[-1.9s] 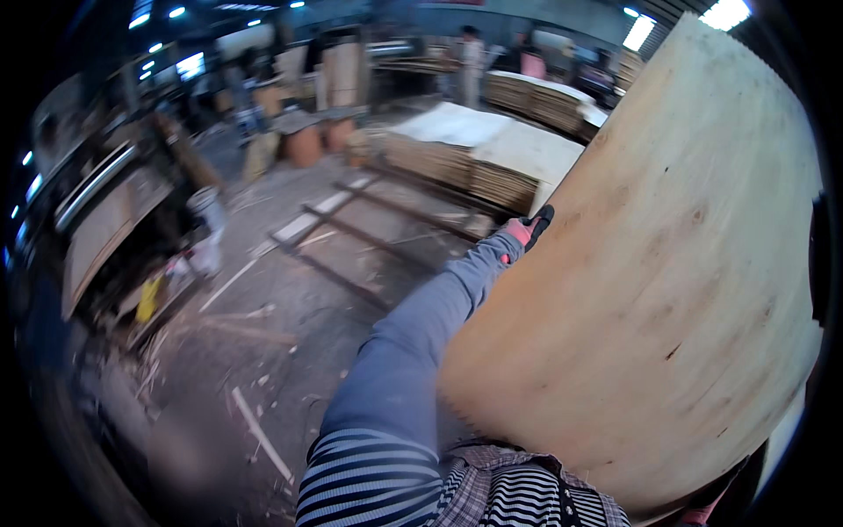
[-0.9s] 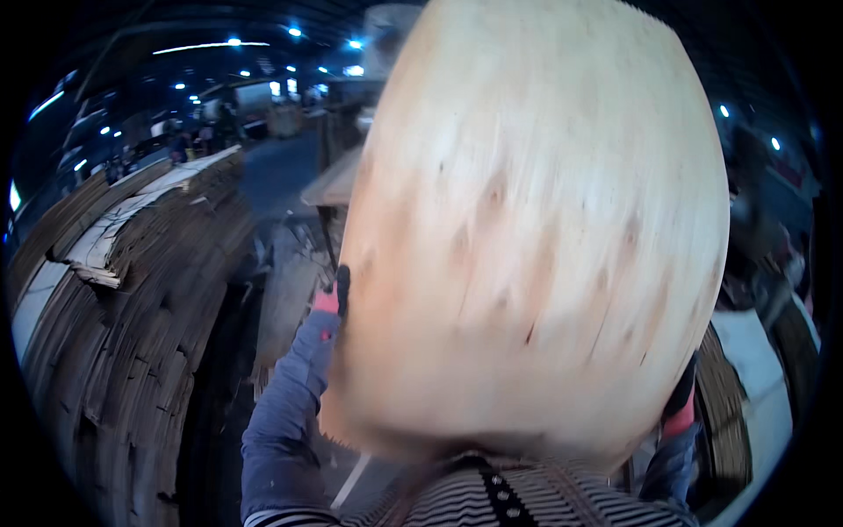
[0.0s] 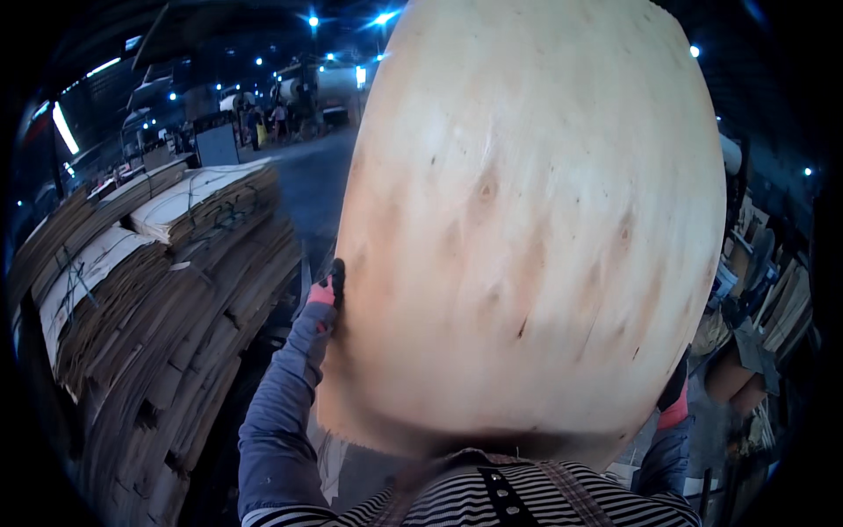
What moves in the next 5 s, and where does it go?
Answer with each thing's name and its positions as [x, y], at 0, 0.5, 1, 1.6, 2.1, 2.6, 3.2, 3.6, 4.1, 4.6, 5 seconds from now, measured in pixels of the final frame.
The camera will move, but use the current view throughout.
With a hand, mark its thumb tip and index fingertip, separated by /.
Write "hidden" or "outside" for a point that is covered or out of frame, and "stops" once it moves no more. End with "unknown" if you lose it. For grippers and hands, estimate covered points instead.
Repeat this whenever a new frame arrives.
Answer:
stack of wood veneer sheets: [527, 237] [494, 200] [488, 268] [508, 278] [499, 251] [489, 240] hidden hidden hidden hidden hidden
tan veneer sheet: hidden hidden hidden hidden hidden hidden [488, 229] [503, 225] [501, 217] [508, 202] [516, 180]
left hand: [325, 270]/[326, 276] [381, 229]/[370, 239] [357, 308]/[354, 288] [353, 292]/[357, 301] [367, 302]/[366, 294] [383, 290]/[384, 292] [388, 242]/[395, 236] [403, 253]/[407, 254] [386, 267]/[382, 264] [383, 298]/[378, 289] [379, 298]/[376, 288]
right hand: [680, 344]/[671, 329] [623, 274]/[622, 269] [555, 389]/[587, 360] [542, 390]/[530, 392] [557, 363]/[552, 381] [475, 317]/[488, 315] [441, 320]/[460, 301] [479, 317]/[488, 303] [486, 287]/[493, 274] [494, 253]/[501, 243] [490, 235]/[499, 225]

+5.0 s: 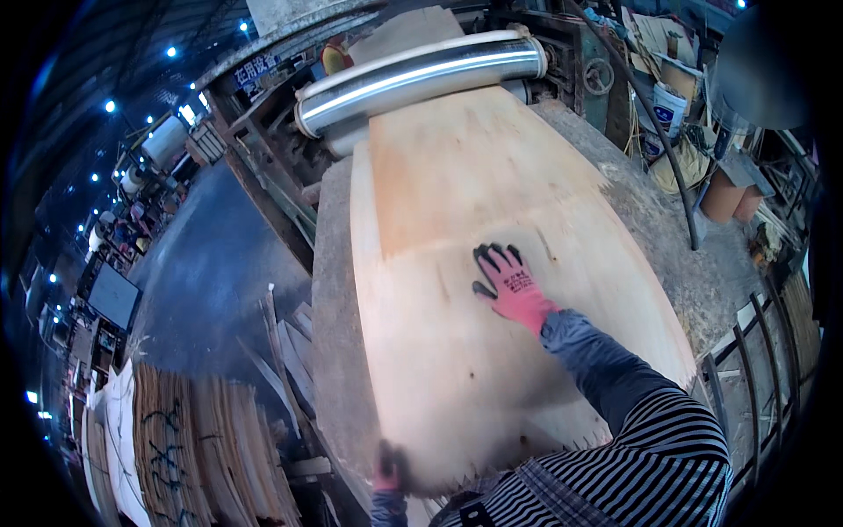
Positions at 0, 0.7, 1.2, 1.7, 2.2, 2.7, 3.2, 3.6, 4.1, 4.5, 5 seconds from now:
cream veneer sheet: [487, 343] [477, 362] [437, 326] [466, 184] [407, 184] hidden hidden hidden hidden hidden hidden
pinkish streaked veneer sheet: hidden [369, 450] [369, 450] [369, 450] [417, 390] [373, 446] [419, 297] [435, 193] hidden hidden hidden
pale pink veneer sheet: hidden hidden hidden hidden hidden hidden [484, 445] [484, 445] [457, 367] [399, 463] [440, 357]
left hand: [398, 456]/[382, 441] [450, 509]/[420, 458] [405, 472]/[385, 450] [411, 476]/[402, 458] [415, 455]/[410, 437] [426, 467]/[418, 425] [430, 462]/[397, 440] [410, 449]/[401, 438] [385, 453]/[387, 443] [348, 489]/[354, 478] [407, 473]/[391, 451]
right hand: [486, 288]/[487, 258] [600, 450]/[602, 429] [538, 442]/[533, 418] [486, 282]/[486, 259] [535, 470]/[539, 433] [530, 478]/[541, 445] [519, 378]/[517, 349] [474, 291]/[474, 269] [530, 410]/[544, 375] [505, 515]/[503, 486] [571, 409]/[566, 383]

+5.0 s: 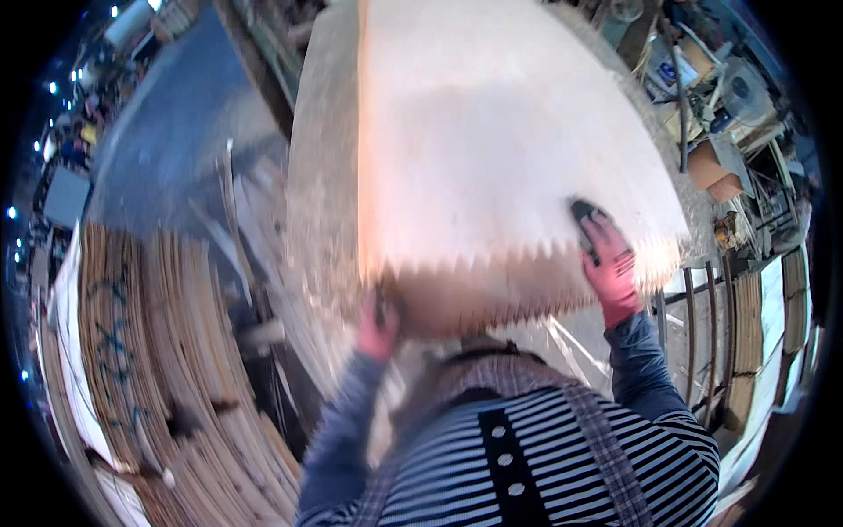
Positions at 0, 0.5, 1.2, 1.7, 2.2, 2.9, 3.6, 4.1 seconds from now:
pale pink veneer sheet: [501, 125] [516, 17] outside hidden hidden hidden hidden hidden
pinkish knotted veneer sheet: [487, 292] [487, 292] [498, 172] [502, 162] [515, 39] outside hidden hidden
whitish knotted veneer sheet: hidden hidden hidden [476, 304] [476, 304] [522, 143] [556, 118] [511, 61]
left hand: [398, 313]/[380, 283] [401, 313]/[386, 291] [332, 315]/[338, 303] [387, 296]/[370, 265] [402, 312]/[385, 293] [396, 271]/[402, 267] [429, 327]/[433, 287] [404, 304]/[390, 281]
right hand: [585, 250]/[586, 217] [518, 119]/[523, 97] [471, 351]/[476, 305] [606, 281]/[621, 246] [518, 132]/[518, 111] [534, 288]/[556, 254] [621, 330]/[630, 300] [555, 190]/[562, 157]

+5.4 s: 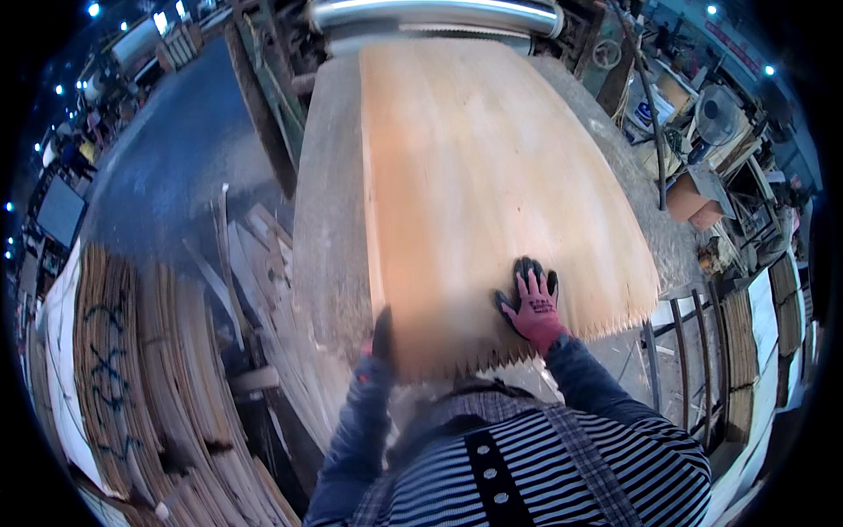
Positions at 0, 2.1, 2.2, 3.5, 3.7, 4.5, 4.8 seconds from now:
tan veneer sheet: hidden [482, 294] [482, 294] [482, 171] [495, 124] [484, 54] [484, 54]
beige veneer sheet: hidden hidden hidden [476, 358] [476, 358] [512, 209] [525, 216]
left hand: [384, 317]/[398, 310] [387, 323]/[396, 324] [385, 324]/[394, 325] [409, 364]/[379, 342] [414, 366]/[378, 344] [408, 360]/[397, 332] [465, 336]/[436, 291]

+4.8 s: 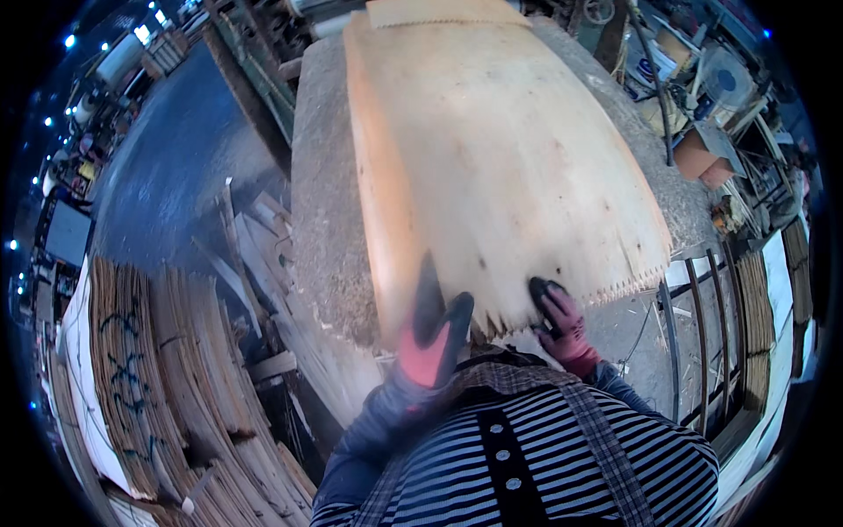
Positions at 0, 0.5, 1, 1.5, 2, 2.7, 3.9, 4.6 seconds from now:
beige veneer sheet: [507, 171] [487, 110] [496, 40] outside outside hidden hidden hidden
tan streaked veneer sheet: hidden [478, 288] [478, 288] [500, 162] [514, 150] [488, 71] hidden hidden
white and tan veneer sheet: hidden hidden hidden hidden hidden [505, 217] [517, 131] [491, 43]
beige veneer sheet with dark spots: hidden hidden hidden hidden hidden hidden [459, 316] [518, 185]
left hand: [458, 303]/[427, 258] [446, 332]/[415, 300] [419, 324]/[416, 300] [416, 300]/[418, 305] [416, 301]/[406, 271] [414, 316]/[385, 297] [392, 297]/[375, 274] [386, 309]/[375, 297]
right hand: [534, 334]/[543, 297] [563, 241]/[570, 209] [486, 151]/[490, 128] [511, 288]/[520, 246] [531, 313]/[534, 276] [478, 154]/[482, 133] [501, 297]/[503, 249] [458, 211]/[467, 178]

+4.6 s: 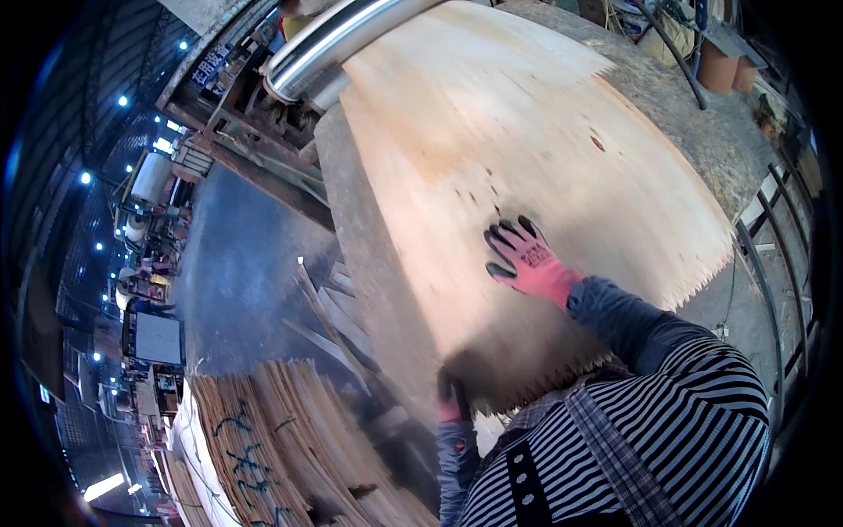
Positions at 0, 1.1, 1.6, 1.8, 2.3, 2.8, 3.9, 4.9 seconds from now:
beige veneer sheet with dark spots: [547, 231] [524, 166] [468, 96] [452, 64] hidden hidden hidden hidden
red-speckled veneer sheet: hidden [536, 360] [536, 360] [542, 220] [537, 249] [508, 188] [431, 73] hidden
pale speckled veneer sheet: hidden hidden hidden hidden [445, 328] [445, 328] [545, 246] [474, 104]
left hand: [460, 375]/[449, 364] [485, 373]/[470, 361] [446, 381]/[444, 373] [451, 372]/[451, 362] [538, 384]/[527, 343] [491, 373]/[473, 357] [499, 354]/[495, 325] [481, 365]/[465, 357]
right hand: [499, 271]/[498, 234] [552, 304]/[547, 267] [501, 238]/[499, 206] [542, 327]/[533, 284] [633, 370]/[635, 337] [584, 312]/[582, 276] [603, 373]/[601, 335] [511, 216]/[508, 188]

